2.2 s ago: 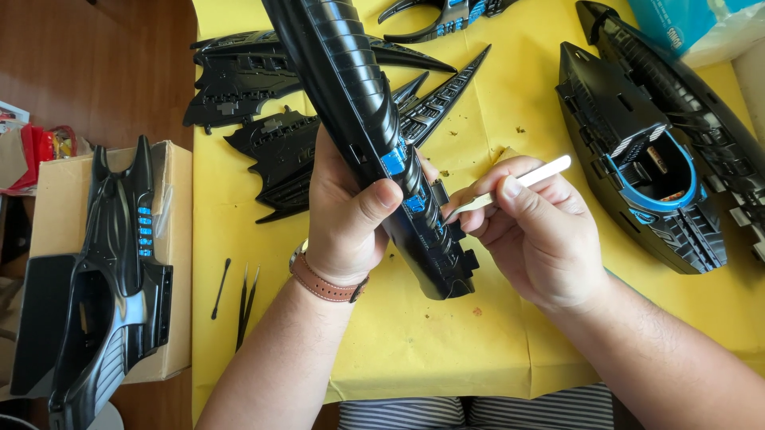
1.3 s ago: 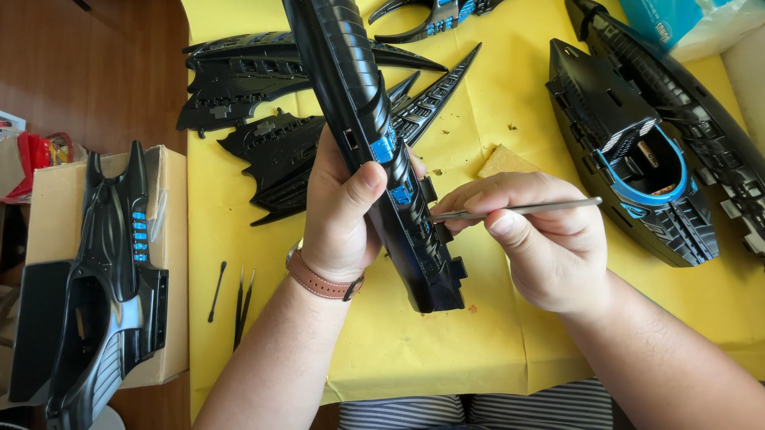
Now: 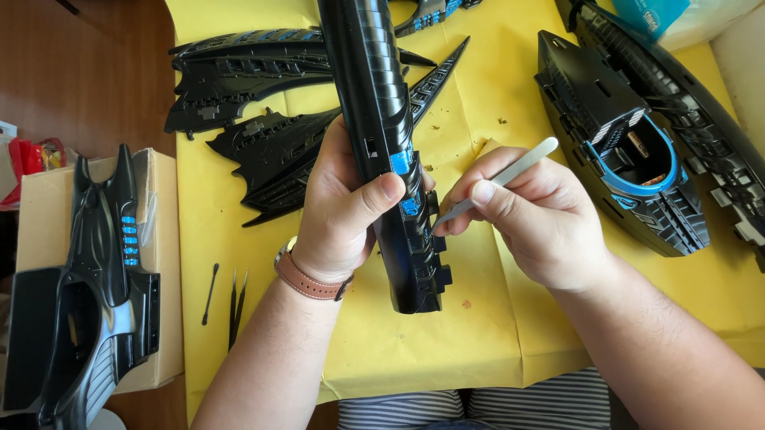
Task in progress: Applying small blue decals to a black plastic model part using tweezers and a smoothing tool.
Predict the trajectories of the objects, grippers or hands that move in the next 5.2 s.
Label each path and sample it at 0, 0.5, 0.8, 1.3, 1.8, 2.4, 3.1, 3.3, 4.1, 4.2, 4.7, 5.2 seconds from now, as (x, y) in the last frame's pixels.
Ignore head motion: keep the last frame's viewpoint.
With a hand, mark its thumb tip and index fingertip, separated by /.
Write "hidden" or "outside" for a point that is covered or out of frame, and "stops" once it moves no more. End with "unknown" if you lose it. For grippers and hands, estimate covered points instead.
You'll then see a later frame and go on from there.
long black model hull part: (381, 131) (384, 133) (388, 133) (392, 133) (365, 124) (362, 122) (362, 124) (366, 125) (373, 131) (372, 131) (344, 121) (346, 123)
silver curved tweezers: (497, 180) (494, 183) (490, 187) (488, 185) (513, 173) (494, 177) (488, 169) (484, 169) (472, 175) (471, 175) (507, 174) (460, 217)
left hand: (399, 182)/(389, 126) (400, 179)/(388, 131) (406, 182)/(393, 135) (413, 186)/(395, 143) (391, 170)/(374, 118) (391, 159)/(368, 120) (395, 161)/(372, 121) (399, 163)/(372, 123) (409, 170)/(384, 128) (406, 170)/(382, 131) (393, 164)/(355, 127) (407, 164)/(353, 136)
right hand: (475, 188)/(457, 205) (469, 189)/(454, 202) (465, 195)/(453, 206) (464, 192)/(456, 207) (500, 172)/(477, 180) (476, 184)/(457, 180) (474, 172)/(460, 176) (467, 170)/(454, 181) (463, 176)/(452, 193) (463, 172)/(456, 192) (480, 177)/(464, 184) (433, 209)/(433, 211)

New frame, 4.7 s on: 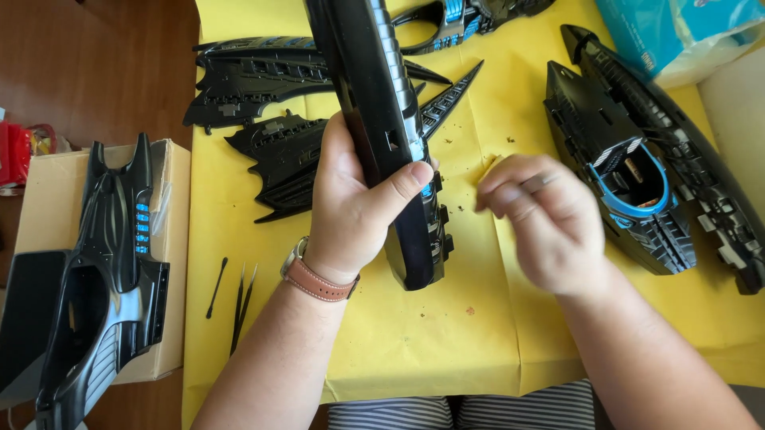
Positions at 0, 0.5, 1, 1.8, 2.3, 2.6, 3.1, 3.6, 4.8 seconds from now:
long black model hull part: (384, 125) (385, 128) (388, 132) (372, 120) (363, 119) (344, 119) (341, 118) (343, 118) (363, 115)
silver curved tweezers: (526, 186) (471, 226) (524, 164) (540, 158) (526, 210) (494, 267) (477, 264) (474, 260) (448, 208)
left hand: (427, 169)/(391, 132) (438, 170)/(388, 141) (419, 175)/(391, 130) (382, 168)/(389, 120) (387, 152)/(378, 120) (376, 144)/(359, 120) (377, 140)/(359, 128) (377, 140)/(359, 128) (390, 143)/(371, 118)
right hand: (501, 187)/(485, 193) (450, 216)/(451, 218) (502, 165)/(506, 192) (540, 156)/(519, 149) (517, 225)/(519, 210) (488, 270)/(494, 258) (478, 268)/(479, 253) (476, 260)/(477, 251) (443, 227)/(479, 233)

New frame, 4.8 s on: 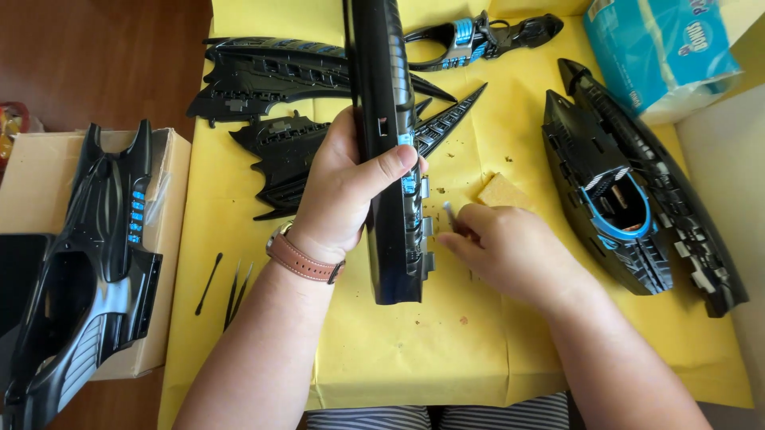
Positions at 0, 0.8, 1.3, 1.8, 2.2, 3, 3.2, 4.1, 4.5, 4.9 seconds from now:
long black model hull part: (387, 123) (391, 132) (391, 136) (398, 138) (398, 137) (395, 138) (394, 133) (392, 127) (401, 131) (403, 140)
silver curved tweezers: (454, 220) (449, 257) (449, 257) (449, 257) (449, 257) (449, 257) (449, 257) (495, 198) (534, 176) (509, 197)
yellow square rubber block: (504, 195) (494, 205) (452, 224) (451, 227) (436, 231) (490, 200) (488, 188) stops
left hand: (413, 151)/(393, 126) (422, 163)/(400, 135) (424, 160)/(406, 135) (448, 163)/(421, 137) (447, 160)/(417, 138) (448, 163)/(418, 134) (440, 149)/(420, 126) (406, 146)/(406, 127) (422, 151)/(410, 140) (429, 155)/(414, 144)
right hand: (444, 238)/(479, 246) (481, 228)/(508, 188) (468, 225)/(481, 212) (465, 211)/(464, 213) (450, 215)/(453, 213) (495, 180)/(497, 168) (489, 187)/(500, 160) (492, 202)/(486, 207) (515, 206)/(518, 164) (489, 211)/(491, 200)

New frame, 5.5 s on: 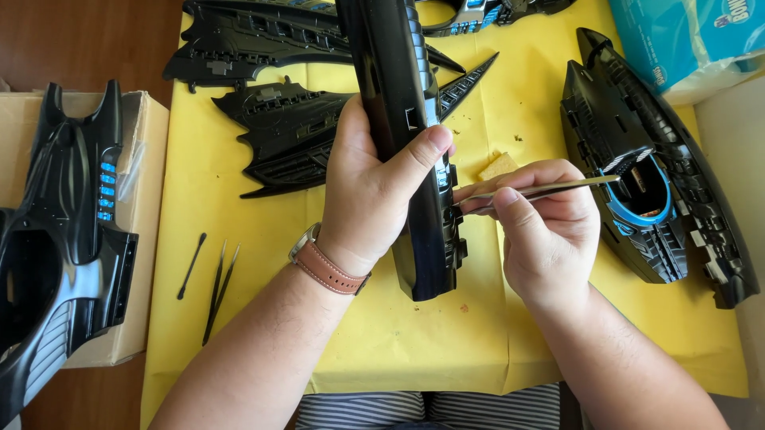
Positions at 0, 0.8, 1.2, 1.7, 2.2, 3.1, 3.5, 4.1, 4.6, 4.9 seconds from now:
silver curved tweezers: (538, 190) (533, 184) (528, 183) (526, 180) (541, 183) (540, 201) (539, 203) (536, 202) (534, 201) (533, 195)
left hand: (443, 130)/(415, 113) (447, 136)/(416, 114) (450, 140)/(413, 119) (454, 142)/(418, 113) (424, 116)/(414, 116) (417, 112)/(418, 120) stops
right hand: (497, 191)/(507, 188) (497, 186)/(505, 189) (492, 186)/(498, 188) (492, 187)/(497, 191) (523, 198)/(512, 178) (503, 215)/(517, 197) stops

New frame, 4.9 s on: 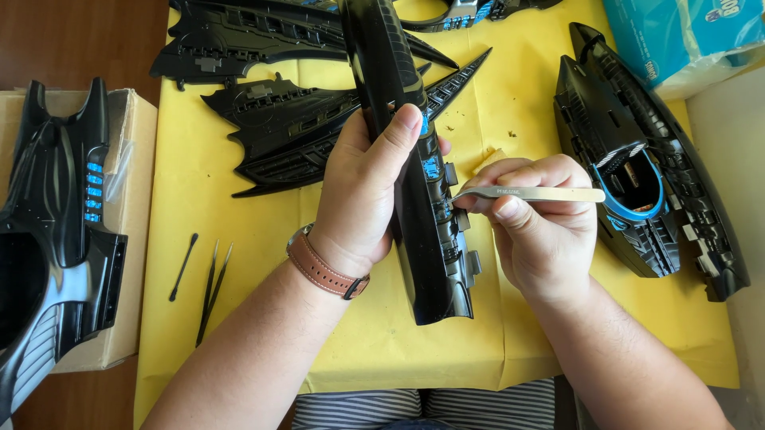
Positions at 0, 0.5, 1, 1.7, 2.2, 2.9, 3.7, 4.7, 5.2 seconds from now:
long black model hull part: (398, 110) (401, 110) (396, 109) (400, 107) (409, 113) (420, 119) (415, 116) (407, 110) (407, 110)
silver curved tweezers: (528, 193) (529, 200) (521, 213) (528, 203) (533, 194) stops
left hand: (411, 111)/(410, 117) (416, 113)/(413, 119) (409, 110)/(410, 118) (412, 111)/(413, 118) (425, 116)/(424, 126) (437, 126)/(434, 136) (433, 120)/(433, 130) (427, 120)/(421, 122) (429, 121)/(423, 122)
right hand: (500, 207)/(507, 190) (497, 209)/(501, 196) (484, 217)/(494, 207) (496, 212)/(499, 203) (503, 209)/(508, 192) (501, 213)/(488, 208) (507, 208)/(505, 194) (506, 206)/(509, 192) (504, 207)/(504, 196)

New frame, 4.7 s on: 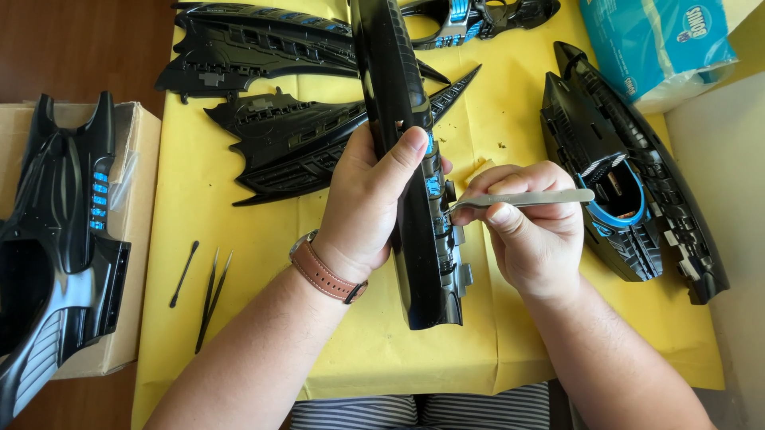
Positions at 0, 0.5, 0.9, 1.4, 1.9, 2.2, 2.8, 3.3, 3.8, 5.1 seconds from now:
long black model hull part: (400, 123) (401, 123) (405, 125) (400, 122) (402, 124) (402, 124) (404, 123) (405, 122) (395, 106) (388, 101)
silver curved tweezers: (521, 198) (520, 198) (519, 197) (522, 202) (519, 205) (512, 204) (517, 210) (521, 203) (568, 180) (505, 174)
left hand: (420, 133)/(414, 134) (421, 133)/(416, 135) (426, 137)/(417, 137) (420, 134)/(412, 134) (424, 135)/(413, 136) (424, 137)/(415, 137) (424, 135)/(417, 136) (425, 134)/(419, 136) (426, 137)/(401, 113) (416, 142)/(390, 98)
right hand: (494, 212)/(497, 199) (492, 213)/(492, 203) (490, 213)/(482, 211) (494, 216)/(502, 201) (487, 220)/(482, 216) (483, 217)/(477, 216) (482, 224)/(477, 221) (495, 220)/(491, 213) (541, 189)/(526, 183) (485, 183)/(461, 196)

